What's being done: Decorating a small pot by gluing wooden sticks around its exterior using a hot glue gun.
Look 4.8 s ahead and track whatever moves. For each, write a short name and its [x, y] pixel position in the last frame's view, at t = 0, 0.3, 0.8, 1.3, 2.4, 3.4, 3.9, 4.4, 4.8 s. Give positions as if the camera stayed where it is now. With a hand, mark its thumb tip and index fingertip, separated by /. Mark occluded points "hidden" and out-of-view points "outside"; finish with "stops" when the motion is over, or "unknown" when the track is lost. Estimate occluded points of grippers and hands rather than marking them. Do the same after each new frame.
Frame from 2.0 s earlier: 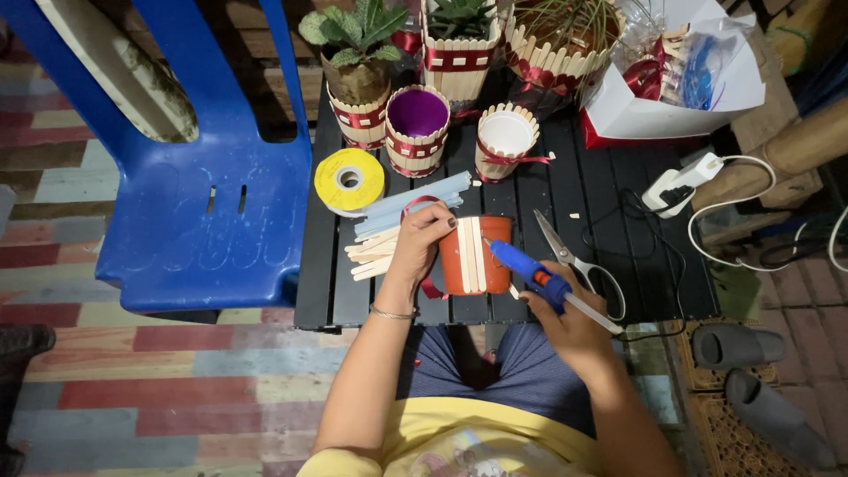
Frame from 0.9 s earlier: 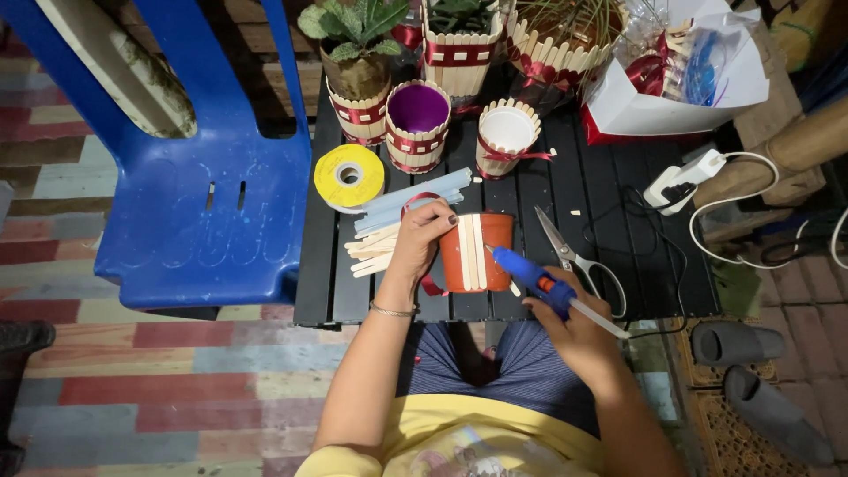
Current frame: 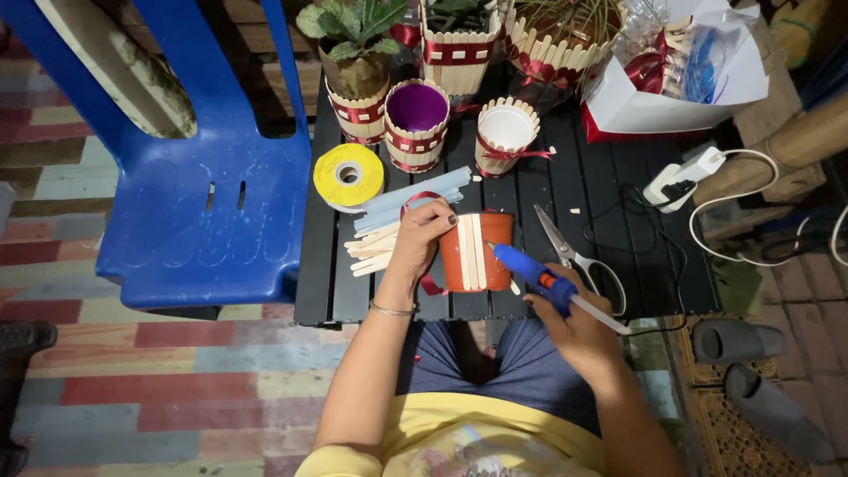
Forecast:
blue hot glue gun: [537, 277] [536, 287] [543, 307] [538, 296] [543, 311] [547, 320] [554, 313] [606, 211] [588, 198]
right hand: [531, 300]/[543, 271] [531, 312]/[545, 286] [533, 334]/[548, 300] [533, 322]/[548, 292] [537, 336]/[547, 307] [541, 346]/[552, 317] [555, 347]/[559, 310] [596, 230]/[617, 217] [570, 221]/[591, 206]

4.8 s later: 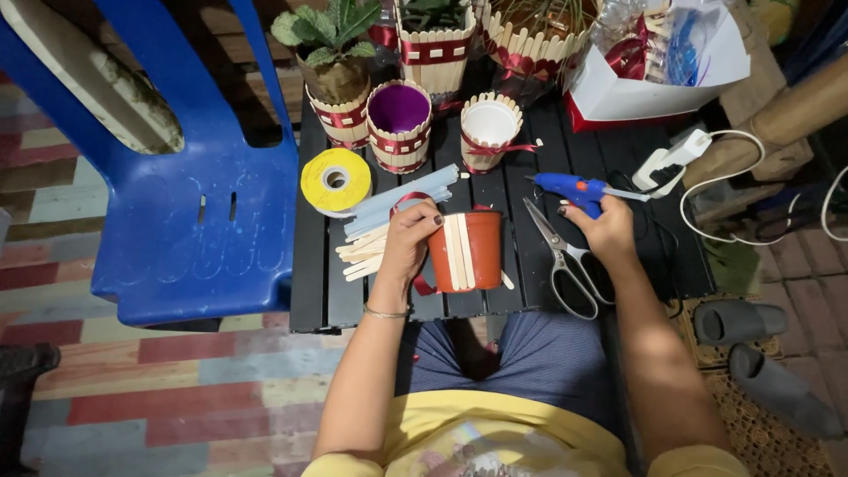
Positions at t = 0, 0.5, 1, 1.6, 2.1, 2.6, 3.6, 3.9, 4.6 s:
wooden craft stick: [507, 281] [507, 281] [509, 281] [514, 278] [494, 246] [479, 249] [470, 248] stops
right hand: [559, 212]/[580, 196] [564, 242]/[566, 248] [518, 291]/[524, 292] [528, 286]/[530, 286] [510, 285]/[516, 277] [496, 284]/[502, 280] [477, 290]/[475, 257] [484, 283]/[478, 260] [485, 282]/[475, 261]

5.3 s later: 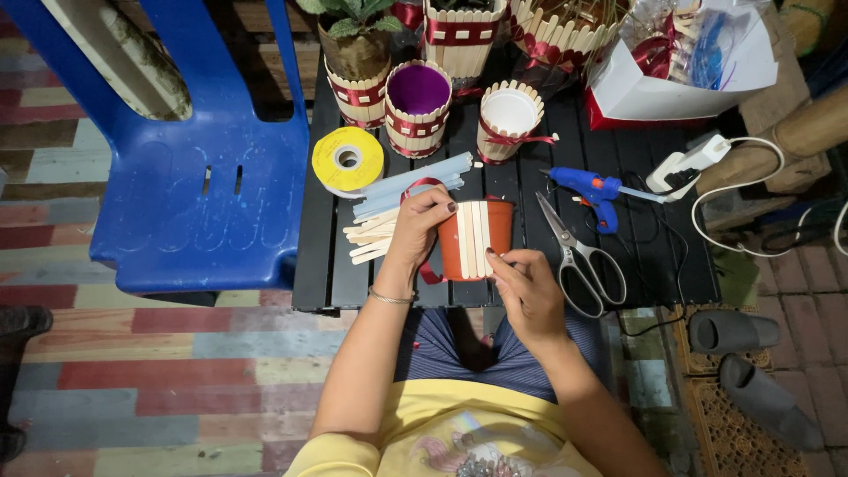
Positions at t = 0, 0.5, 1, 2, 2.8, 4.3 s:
right hand: [495, 272]/[490, 252] [511, 269]/[495, 249] [491, 276]/[493, 254] [482, 265]/[492, 223] [474, 219]/[478, 221] [477, 227]/[476, 221]

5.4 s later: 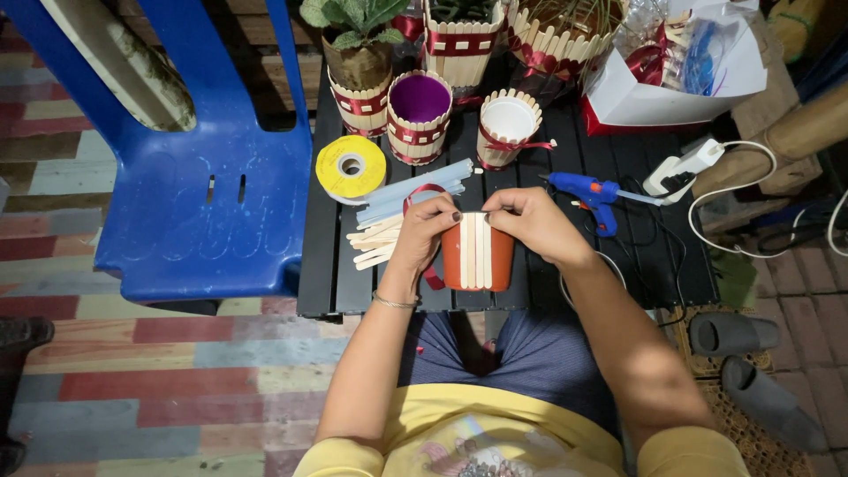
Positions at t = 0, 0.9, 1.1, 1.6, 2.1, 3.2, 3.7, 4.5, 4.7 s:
right hand: [488, 218]/[480, 217] [490, 220]/[477, 224] [490, 219]/[477, 222] [489, 254]/[479, 194] [481, 294]/[479, 198] [511, 208]/[496, 207] [453, 191]/[449, 187] [367, 233]/[368, 239] [363, 233]/[359, 238]

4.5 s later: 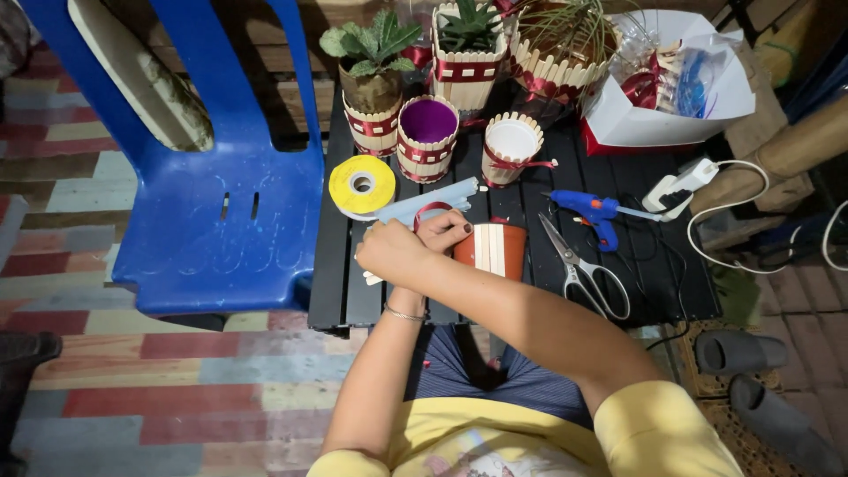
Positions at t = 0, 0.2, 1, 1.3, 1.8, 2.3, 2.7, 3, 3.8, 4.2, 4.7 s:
wooden craft stick: [500, 250] [498, 251] [474, 255] [487, 253] [487, 252] [486, 252] [488, 252] [487, 252] [492, 262] stops
wooden craft stick: hidden hidden [515, 252] [497, 247] [496, 250] [496, 250] [497, 250] [499, 246] [499, 254] [511, 252] [506, 256]
left hand: [468, 226]/[467, 234] [467, 225]/[467, 235] [450, 220]/[455, 215] [457, 221]/[458, 219] [459, 220]/[460, 218] [458, 220]/[463, 218] [460, 223]/[466, 220] [461, 221]/[467, 219] [487, 219]/[490, 218] [477, 217]/[482, 221] [479, 218]/[489, 218]
right hand: [375, 248]/[377, 254] [373, 247]/[369, 252] [534, 274]/[529, 279] [501, 282]/[497, 280] [504, 286]/[504, 273] [496, 283]/[507, 263] [498, 284]/[508, 262] [503, 285]/[502, 274] [515, 284]/[510, 278] [528, 282]/[521, 267] [524, 288]/[517, 263]

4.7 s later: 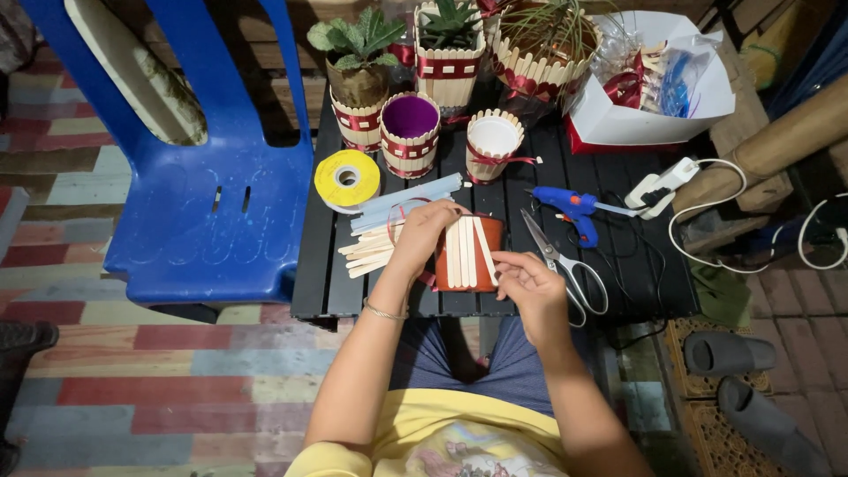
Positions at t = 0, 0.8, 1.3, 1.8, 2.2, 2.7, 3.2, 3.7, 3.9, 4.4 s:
left hand: [458, 212]/[468, 212] [472, 222]/[472, 217] [472, 223]/[468, 218] [472, 224]/[466, 221] [473, 225]/[466, 221] [474, 227]/[466, 224] [460, 213]/[465, 223] [473, 230]/[467, 226] stops
right hand: [501, 282]/[495, 257] [491, 288]/[486, 258] [478, 288]/[479, 261] stops

